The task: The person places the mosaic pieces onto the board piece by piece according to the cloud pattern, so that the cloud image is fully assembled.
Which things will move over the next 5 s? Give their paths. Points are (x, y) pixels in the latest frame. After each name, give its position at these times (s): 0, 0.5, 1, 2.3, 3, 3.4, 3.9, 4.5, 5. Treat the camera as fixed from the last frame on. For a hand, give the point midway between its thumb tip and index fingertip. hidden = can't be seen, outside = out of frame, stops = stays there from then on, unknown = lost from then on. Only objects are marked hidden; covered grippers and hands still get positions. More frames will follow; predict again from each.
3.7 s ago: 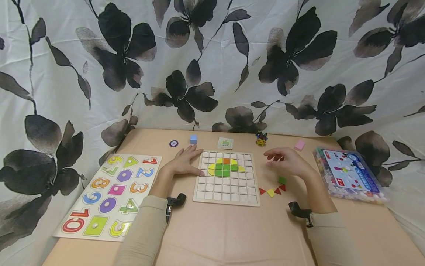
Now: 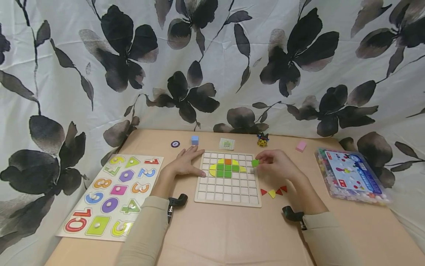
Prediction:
green square mosaic piece: (256, 163) (242, 168) (237, 172) (236, 175) stops
yellow quarter-circle mosaic piece: (272, 193) (272, 193) (272, 193) (272, 193) (272, 193) (272, 193) (272, 193) (270, 189) (268, 185)
right hand: (257, 164) (243, 170) (237, 174) (237, 176) (257, 172) (264, 177) (271, 194) (269, 191) (267, 188)

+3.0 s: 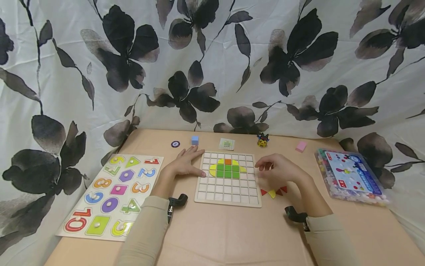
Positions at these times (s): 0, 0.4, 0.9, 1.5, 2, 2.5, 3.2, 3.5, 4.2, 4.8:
yellow quarter-circle mosaic piece: (272, 194) (272, 194) (272, 194) (270, 189) (268, 186) (266, 183) (260, 175) (254, 171) (245, 175) (243, 175)
right hand: (257, 173) (264, 178) (272, 194) (269, 191) (267, 188) (264, 184) (259, 175) (253, 170) (243, 174) (243, 176)

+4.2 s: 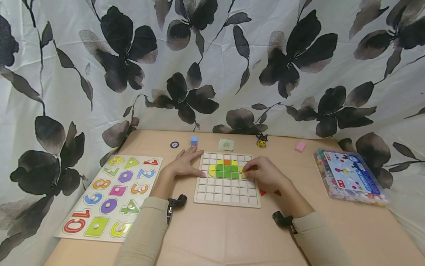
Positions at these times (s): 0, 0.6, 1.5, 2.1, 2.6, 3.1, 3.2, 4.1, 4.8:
red triangle mosaic piece: (262, 193) (262, 193) (262, 193) (262, 193) (262, 193) (262, 193) (262, 193) (262, 190) (262, 184)
right hand: (242, 174) (242, 177) (241, 176) (252, 173) (258, 177) (261, 188) (262, 189) (261, 192) (261, 185)

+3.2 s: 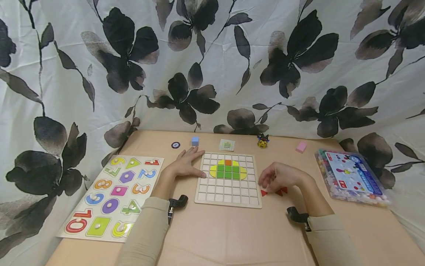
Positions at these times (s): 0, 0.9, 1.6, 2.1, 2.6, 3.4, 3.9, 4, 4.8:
red triangle mosaic piece: (264, 193) (263, 190) (263, 184) (263, 183) (251, 173) (226, 175) (221, 181) stops
right hand: (263, 189) (262, 192) (262, 185) (261, 183) (249, 176) (225, 177) (220, 182) (219, 182) (218, 185)

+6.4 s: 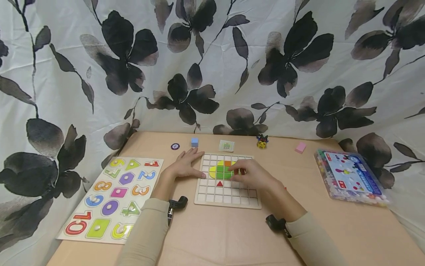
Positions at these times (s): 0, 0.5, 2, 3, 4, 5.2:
red triangle mosaic piece: (278, 193) (278, 193) (278, 193) (272, 186) (272, 185) (253, 174)
right hand: (228, 176) (248, 171) (276, 194) (271, 190) (271, 189) (252, 175)

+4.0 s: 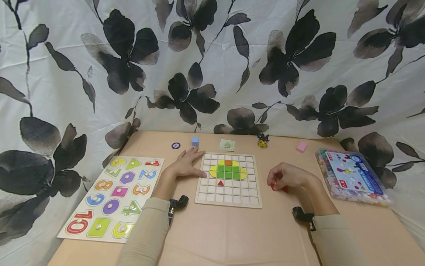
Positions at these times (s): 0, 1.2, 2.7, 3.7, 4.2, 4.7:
red triangle mosaic piece: (273, 185) (254, 173) (229, 180) (228, 184) stops
right hand: (272, 188) (253, 174) (227, 182) (226, 187) (227, 182) (241, 169)

